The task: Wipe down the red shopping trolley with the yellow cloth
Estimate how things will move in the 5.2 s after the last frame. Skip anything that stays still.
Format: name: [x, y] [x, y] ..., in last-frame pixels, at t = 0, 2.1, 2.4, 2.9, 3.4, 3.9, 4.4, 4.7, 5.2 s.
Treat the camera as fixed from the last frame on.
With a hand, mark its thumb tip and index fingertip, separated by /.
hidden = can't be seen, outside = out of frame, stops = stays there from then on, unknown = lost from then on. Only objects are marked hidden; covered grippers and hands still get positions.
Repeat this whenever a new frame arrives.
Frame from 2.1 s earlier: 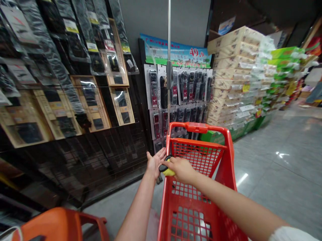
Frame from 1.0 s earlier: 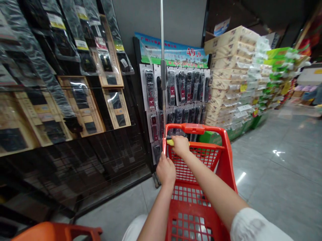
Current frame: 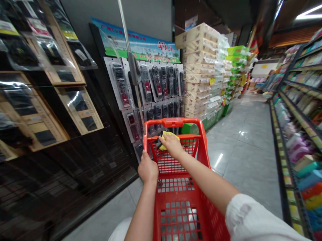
yellow and dark grey cloth: [164, 141] [142, 122] [150, 122] [193, 123] [190, 132] [162, 140] [156, 141] [183, 141] [159, 152]
right hand: [166, 143]/[160, 137] [144, 126]/[142, 123] [153, 125]/[149, 122] [197, 125]/[194, 122] [193, 137]/[190, 130] [166, 143]/[161, 137] [153, 144]/[148, 137] [182, 149]/[181, 136] [161, 158]/[154, 149]

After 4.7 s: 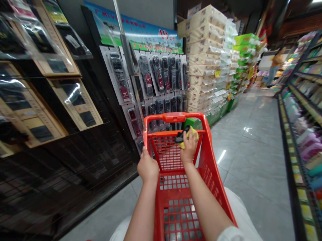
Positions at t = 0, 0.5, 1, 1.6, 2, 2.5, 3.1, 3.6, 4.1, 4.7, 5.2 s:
yellow and dark grey cloth: [186, 137] [162, 148] [168, 145] [189, 149] [186, 142] [189, 142] [175, 146] [159, 152] [154, 145] [154, 145] [168, 153]
right hand: [185, 145]/[185, 132] [164, 155]/[156, 146] [169, 154]/[166, 140] [188, 156]/[194, 144] [186, 148]/[193, 136] [186, 146]/[197, 137] [174, 153]/[180, 139] [156, 159]/[154, 149] [153, 153]/[150, 146] [155, 150]/[150, 146] [171, 155]/[167, 153]

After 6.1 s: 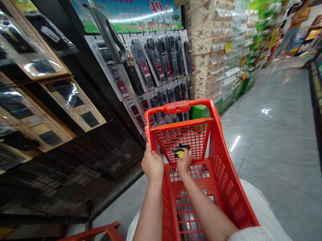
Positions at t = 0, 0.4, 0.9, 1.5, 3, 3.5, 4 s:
yellow and dark grey cloth: [181, 152] [159, 144] [162, 147] [189, 158] [201, 163] [203, 162] [202, 168]
right hand: [183, 156]/[182, 149] [160, 149]/[156, 142] [162, 151]/[158, 148] [193, 159]/[189, 155] [205, 167]/[203, 162] [202, 165]/[205, 160] [199, 174]/[203, 165]

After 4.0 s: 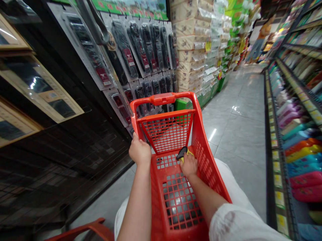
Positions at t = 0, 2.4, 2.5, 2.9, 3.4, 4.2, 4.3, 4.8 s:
yellow and dark grey cloth: [184, 155] [165, 158] [166, 156] [149, 155] [138, 136] [130, 125] [134, 143] [139, 154]
left hand: [140, 141]/[136, 133] [141, 139]/[138, 129] [140, 139]/[136, 129] [135, 138]/[136, 133] [132, 140]/[138, 137] [127, 148]/[136, 138] [123, 150]/[134, 140] [121, 149]/[137, 138]
right hand: [182, 160]/[185, 152] [165, 163]/[162, 159] [165, 161]/[163, 158] [147, 154]/[146, 150] [137, 141]/[134, 132] [133, 130]/[128, 125] [137, 148]/[129, 143] [142, 158]/[133, 153]

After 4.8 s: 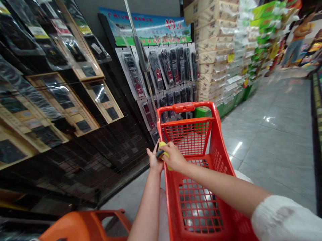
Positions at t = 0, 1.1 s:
yellow and dark grey cloth: [163, 152] [161, 129]
left hand: [148, 146]/[161, 139] [160, 140]/[162, 134]
right hand: [164, 156]/[158, 150] [160, 131]/[160, 125]

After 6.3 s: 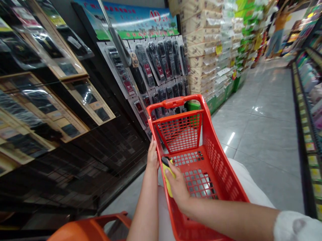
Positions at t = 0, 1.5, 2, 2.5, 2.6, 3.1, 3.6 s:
yellow and dark grey cloth: hidden [170, 164] [170, 168] [194, 153] [191, 153] [168, 156] [179, 177]

